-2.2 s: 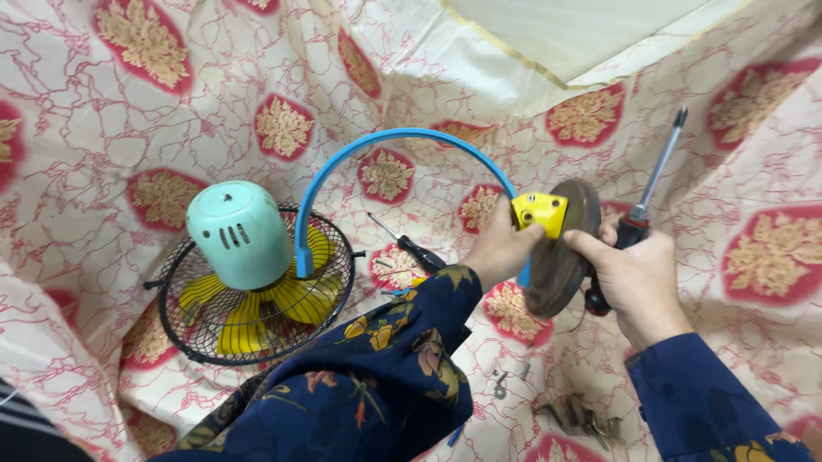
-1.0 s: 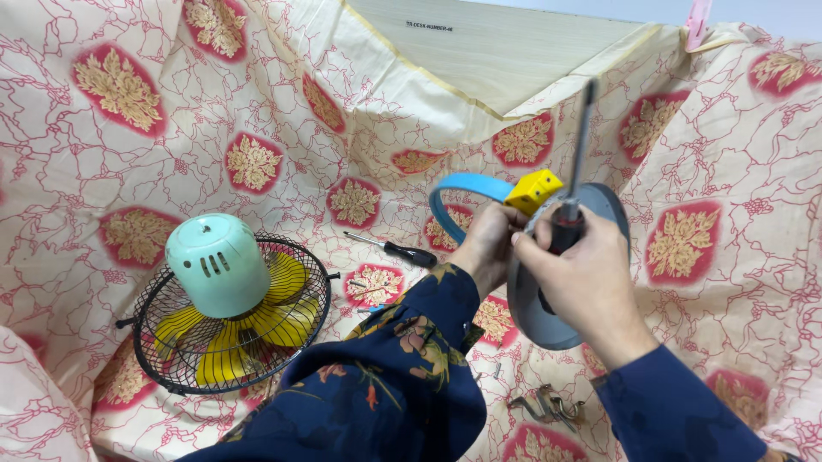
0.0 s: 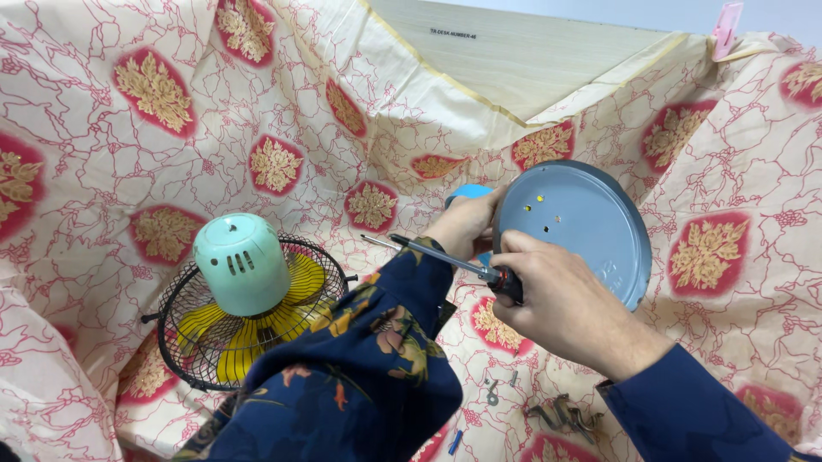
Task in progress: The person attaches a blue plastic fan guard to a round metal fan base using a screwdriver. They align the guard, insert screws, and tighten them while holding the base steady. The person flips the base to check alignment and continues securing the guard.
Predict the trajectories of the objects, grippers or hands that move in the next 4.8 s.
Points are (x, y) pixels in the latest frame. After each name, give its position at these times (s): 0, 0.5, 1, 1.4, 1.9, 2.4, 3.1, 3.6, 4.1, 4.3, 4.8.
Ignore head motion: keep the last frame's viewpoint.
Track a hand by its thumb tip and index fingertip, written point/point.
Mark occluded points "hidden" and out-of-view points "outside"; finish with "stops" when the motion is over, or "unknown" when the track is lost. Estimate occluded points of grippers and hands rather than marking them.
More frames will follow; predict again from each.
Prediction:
round grey metal fan base: (573, 241) (565, 229) (566, 220) (570, 220) (548, 233) (547, 232) (546, 232) (545, 231) (544, 221) stops
curved blue plastic guard with yellow end: (467, 194) (462, 189) (457, 184) (462, 182) (470, 172) (473, 172) (473, 173) (469, 175) hidden hidden hidden
large screwdriver with black and red handle: (485, 272) (478, 261) (473, 258) (472, 256) (606, 130) (591, 131) (590, 132) (593, 131) (683, 229) (628, 318) (534, 342)
left hand: (509, 181)/(503, 207) (498, 177)/(480, 197) (490, 158)/(509, 180) (514, 182)/(522, 177) (504, 178)/(514, 181) (506, 171)/(511, 185) (503, 170)/(509, 192) (501, 173)/(509, 187) (496, 172)/(507, 178) stops
right hand: (501, 304)/(495, 279) (495, 292)/(485, 264) (491, 291)/(483, 264) (491, 289)/(482, 258) (561, 168)/(591, 134) (566, 158)/(579, 147) (564, 159)/(577, 147) (568, 160)/(577, 146) (647, 213)/(644, 236) (598, 316)/(612, 334) (522, 365)/(523, 361)

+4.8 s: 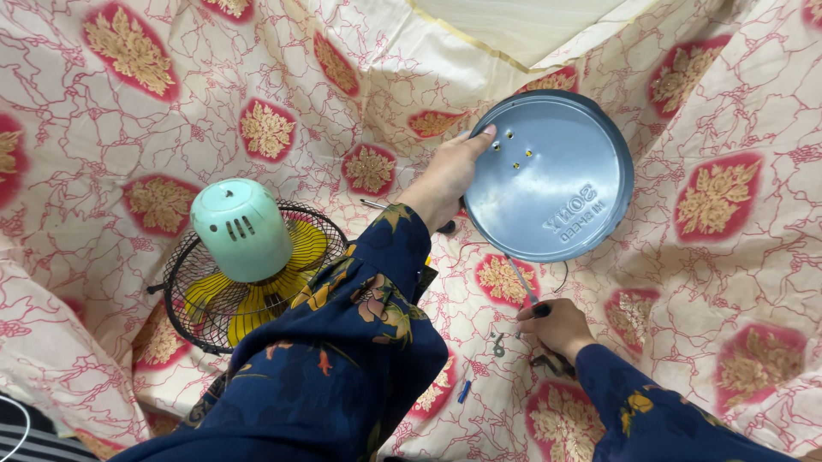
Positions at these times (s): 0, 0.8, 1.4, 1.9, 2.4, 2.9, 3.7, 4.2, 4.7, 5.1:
round grey metal fan base: (547, 177) (549, 183) (538, 181) (542, 179) (543, 190) (551, 194) (547, 186) (556, 194) stops
large screwdriver with black and red handle: (534, 303) (513, 334) (499, 365) (511, 363) (593, 358) (620, 338) (598, 130) (569, 128) (580, 131) (578, 135)
left hand: (491, 129)/(502, 137) (493, 139)/(504, 147) (481, 141)/(494, 145) (483, 141)/(497, 147) (489, 146)/(499, 151) (501, 142)/(511, 151) (504, 132)/(516, 142) (513, 135)/(522, 143) (516, 137)/(527, 142) (515, 139)/(528, 145)
right hand: (523, 326)/(523, 322) (502, 363)/(504, 359) (496, 387)/(495, 376) (504, 381)/(511, 374) (581, 380)/(595, 367) (591, 343)/(591, 347) (553, 150)/(556, 147) (533, 146)/(542, 140) (539, 147)/(541, 145) (537, 150)/(543, 151)

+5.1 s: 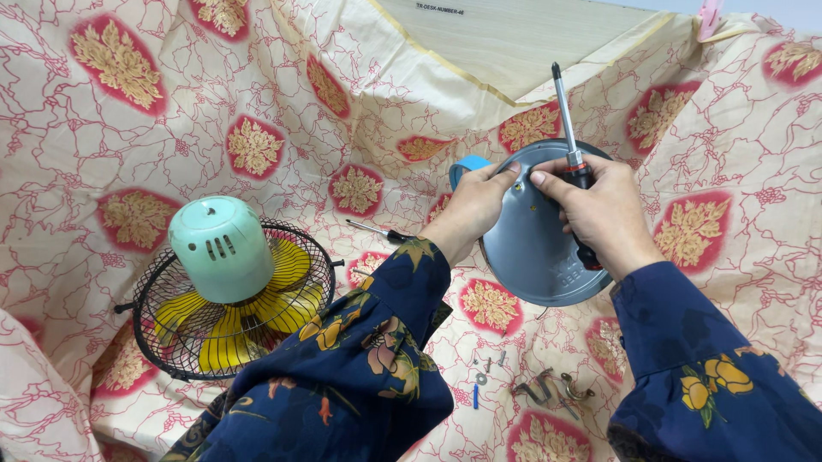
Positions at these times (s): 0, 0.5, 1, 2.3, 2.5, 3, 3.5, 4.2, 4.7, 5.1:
round grey metal fan base: (552, 223) (552, 217) (553, 212) (560, 217) (565, 218) (561, 199) (581, 209) (579, 214) (584, 221) (587, 225)
large screwdriver with black and red handle: (575, 164) (589, 169) (642, 323) (705, 199) (658, 218) (674, 278) (596, 268) (633, 238) (603, 190) (604, 188)
left hand: (515, 166)/(526, 172) (514, 163)/(521, 169) (504, 166)/(512, 178) (513, 169)/(519, 174) (518, 168)/(524, 174) (507, 160)/(513, 163) (530, 163)/(532, 168) (529, 166)/(535, 172) (541, 170)/(545, 180) (546, 168)/(551, 186)
right hand: (537, 177)/(542, 178) (546, 173)/(557, 177) (613, 318)/(618, 320) (646, 198)/(652, 197) (608, 214)/(610, 210) (626, 265)/(631, 270) (566, 288)/(586, 291) (588, 251)/(586, 249) (562, 192)/(556, 192) (562, 189)/(556, 191)

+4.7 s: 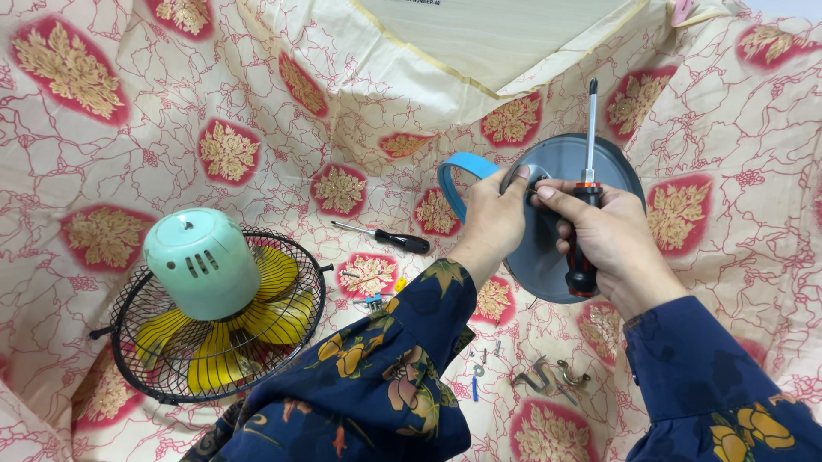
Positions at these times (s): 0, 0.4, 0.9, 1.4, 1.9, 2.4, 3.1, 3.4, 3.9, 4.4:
round grey metal fan base: (569, 218) (572, 222) (568, 217) (565, 214) (565, 221) (564, 222) (563, 225) (563, 231) (559, 206) (536, 207)
curved blue plastic guard with yellow end: (455, 162) (456, 162) (449, 163) (446, 164) (449, 161) (449, 163) (453, 161) (454, 161) (450, 149) (423, 132)
large screwdriver with black and red handle: (587, 187) (588, 185) (581, 180) (577, 179) (580, 177) (573, 181) (574, 183) (590, 208) (647, 213) (595, 231)
small metal screw: hidden hidden hidden hidden hidden hidden hidden (541, 191) (529, 169) (518, 172)
left hand: (524, 169)/(528, 178) (530, 167)/(535, 184) (522, 165)/(525, 176) (519, 162)/(524, 173) (523, 165)/(527, 180) (522, 169)/(523, 182) (522, 174)/(526, 184) (522, 179)/(525, 186) (514, 158)/(514, 173) (503, 160)/(499, 173)
right hand: (547, 191)/(541, 190) (547, 187)/(541, 189) (539, 189)/(538, 191) (535, 189)/(536, 190) (533, 189)/(540, 190) (529, 193)/(538, 198) (530, 188)/(543, 194) (565, 222)/(576, 206) (668, 249)/(664, 205) (599, 258)/(595, 225)

